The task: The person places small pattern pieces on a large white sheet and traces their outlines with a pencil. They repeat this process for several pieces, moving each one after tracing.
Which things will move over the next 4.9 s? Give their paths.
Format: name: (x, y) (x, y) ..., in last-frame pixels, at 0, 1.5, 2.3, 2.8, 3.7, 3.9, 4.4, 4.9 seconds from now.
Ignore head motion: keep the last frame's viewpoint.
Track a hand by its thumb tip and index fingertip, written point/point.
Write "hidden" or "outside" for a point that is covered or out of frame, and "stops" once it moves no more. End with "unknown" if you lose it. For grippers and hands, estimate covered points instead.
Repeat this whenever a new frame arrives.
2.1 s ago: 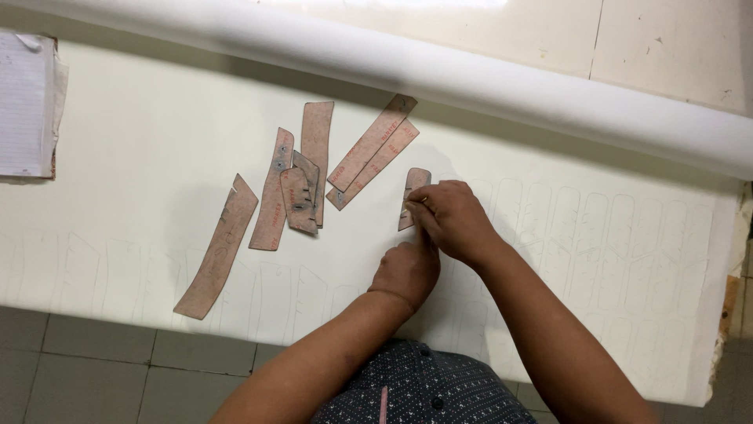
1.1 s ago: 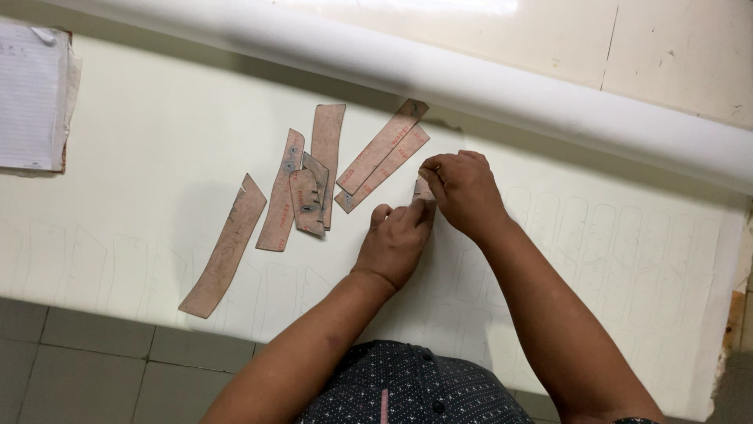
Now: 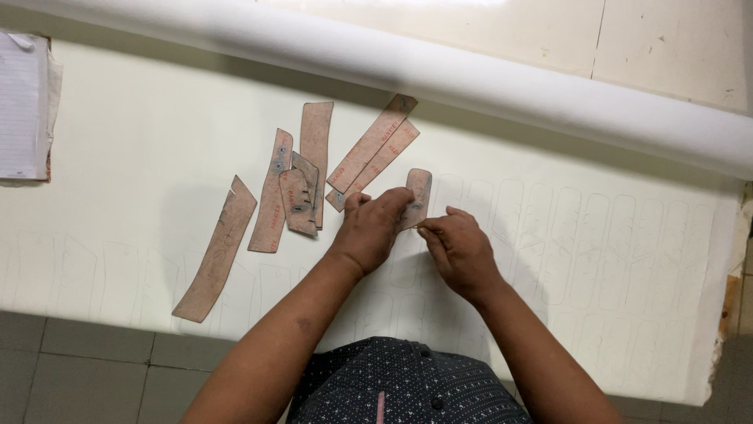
small brown notched pattern piece: (414, 199) (397, 178) (375, 172) (369, 178) (387, 242) (387, 244) (377, 248) (377, 245)
short pencil: (420, 226) hidden hidden hidden hidden hidden hidden (405, 269)
left hand: (397, 215)/(409, 198) (392, 227)/(407, 200) (376, 220)/(378, 188) (364, 225)/(366, 191) (334, 216)/(338, 183) (343, 248)/(350, 220) (359, 268)/(369, 235) (359, 266)/(367, 232)
right hand: (424, 232)/(424, 228) (457, 320)/(465, 297) (424, 309)/(437, 273) (429, 288)/(446, 259) (398, 259)/(409, 239) (380, 278)/(398, 260) (388, 287)/(392, 254) (401, 285)/(395, 254)

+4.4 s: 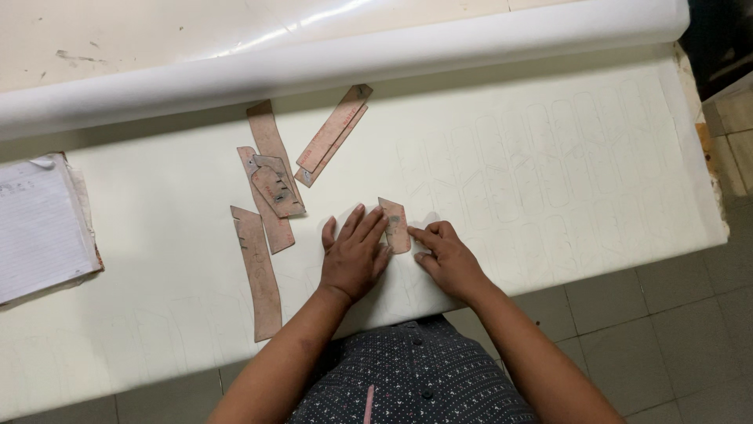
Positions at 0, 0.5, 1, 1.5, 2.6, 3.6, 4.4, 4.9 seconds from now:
short pencil: hidden (425, 235) (417, 241) (417, 242) (457, 249) hidden hidden hidden
right hand: (417, 255)/(409, 227) (428, 249)/(411, 226) (425, 254)/(403, 231) (426, 258)/(405, 229) (454, 255)/(451, 243) (453, 248)/(454, 222) stops

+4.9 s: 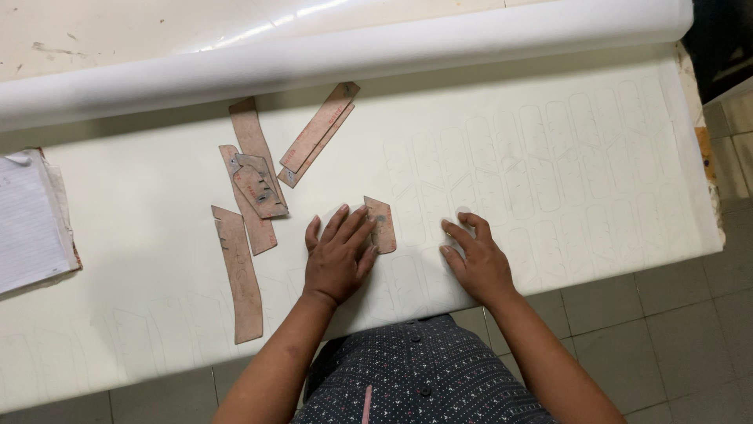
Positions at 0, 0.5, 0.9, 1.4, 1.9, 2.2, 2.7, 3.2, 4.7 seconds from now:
short pencil: hidden hidden hidden hidden hidden (385, 237) (388, 225) (390, 212) (385, 193)
left hand: (373, 249)/(372, 219) (376, 254)/(372, 220) (376, 253)/(372, 220) (376, 253)/(371, 220) (382, 255)/(385, 237) (406, 259)/(395, 237) (410, 264)/(392, 228) (408, 260)/(393, 227) (384, 240)/(396, 216)
right hand: (443, 249)/(446, 224) (444, 250)/(447, 224) (445, 249)/(447, 225) (444, 250)/(447, 224) (431, 223)/(426, 213) (381, 228)/(385, 229) (381, 227)/(382, 224) (384, 218)/(386, 215) (378, 189)/(381, 187)

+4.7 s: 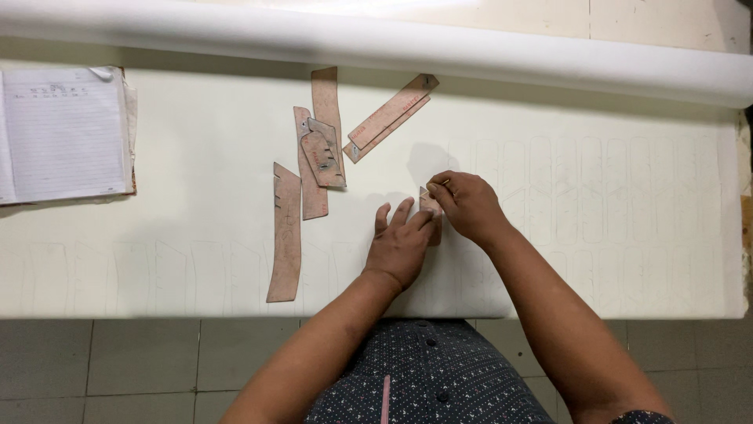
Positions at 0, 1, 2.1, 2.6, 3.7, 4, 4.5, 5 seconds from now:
small brown notched pattern piece: (431, 217) (430, 218) (428, 220) (424, 221) (416, 184) (416, 184) (421, 173) (422, 172)
short pencil: (434, 190) (450, 226) (440, 215) (441, 205) hidden hidden (443, 185) (444, 189)
left hand: (418, 236)/(434, 216) (424, 243)/(421, 236) (417, 238)/(417, 238) (413, 238)/(414, 217) (412, 189)/(412, 167) (395, 196)/(413, 170) (410, 191)/(407, 158) (410, 187)/(410, 157)
right hand: (430, 185)/(431, 184) (453, 230)/(453, 228) (446, 220)/(444, 217) (441, 209)/(441, 201) (416, 226)/(440, 176) (435, 198)/(445, 170) (443, 189)/(433, 174) (443, 193)/(433, 175)

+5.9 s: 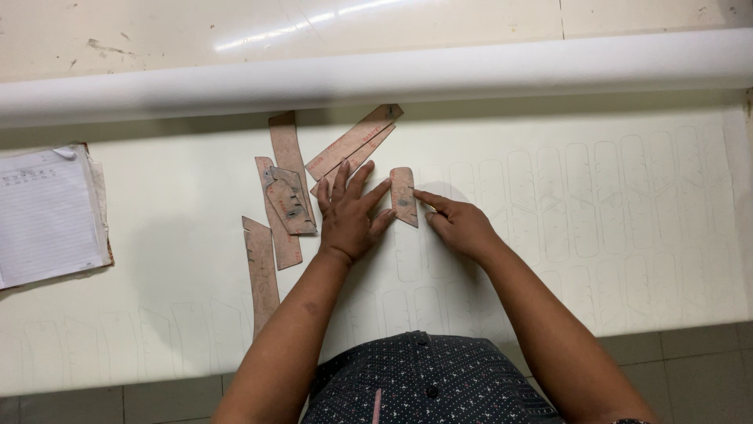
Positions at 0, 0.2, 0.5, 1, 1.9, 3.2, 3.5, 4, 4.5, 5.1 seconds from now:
short pencil: (428, 208) (429, 209) (428, 210) (428, 212) (403, 182) (421, 186) (427, 192) (428, 205) (429, 224) (410, 217)
left hand: (395, 214)/(390, 183) (395, 213)/(390, 183) (394, 213)/(389, 183) (394, 214)/(391, 183) (421, 236)/(407, 206) (405, 215)/(410, 214) (397, 214)/(409, 211) (403, 211)/(403, 211) stops
right hand: (429, 215)/(416, 193) (428, 215)/(416, 193) (428, 216)/(417, 194) (426, 218)/(416, 194) (395, 189)/(399, 195) (425, 188)/(426, 184) (429, 195)/(430, 191) (431, 212)/(431, 206) (432, 226)/(433, 222) (417, 218)/(417, 213)

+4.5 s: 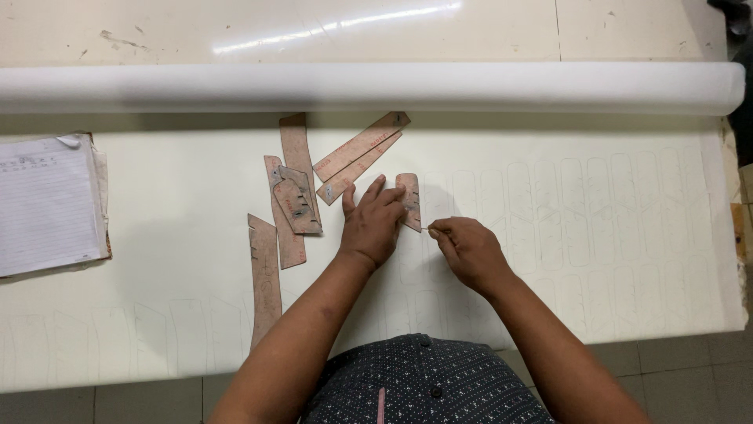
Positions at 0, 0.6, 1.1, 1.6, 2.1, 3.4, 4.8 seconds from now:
small brown notched pattern piece: (409, 201) (409, 200) (407, 201) (405, 200) (390, 198) (358, 219) (365, 258)
short pencil: (429, 230) (411, 223) (418, 212) (472, 278) hidden hidden hidden
left hand: (400, 216)/(404, 216) (399, 219)/(402, 218) (397, 219)/(398, 219) (401, 226)/(408, 201) (397, 235)/(403, 205) (374, 261)/(369, 226) (349, 289)/(354, 266)
right hand: (432, 232)/(433, 228) (418, 224)/(417, 219) (420, 215)/(421, 209) (463, 285)/(469, 270) (455, 292)/(473, 263) (458, 245)/(470, 222) (409, 239)/(412, 213)

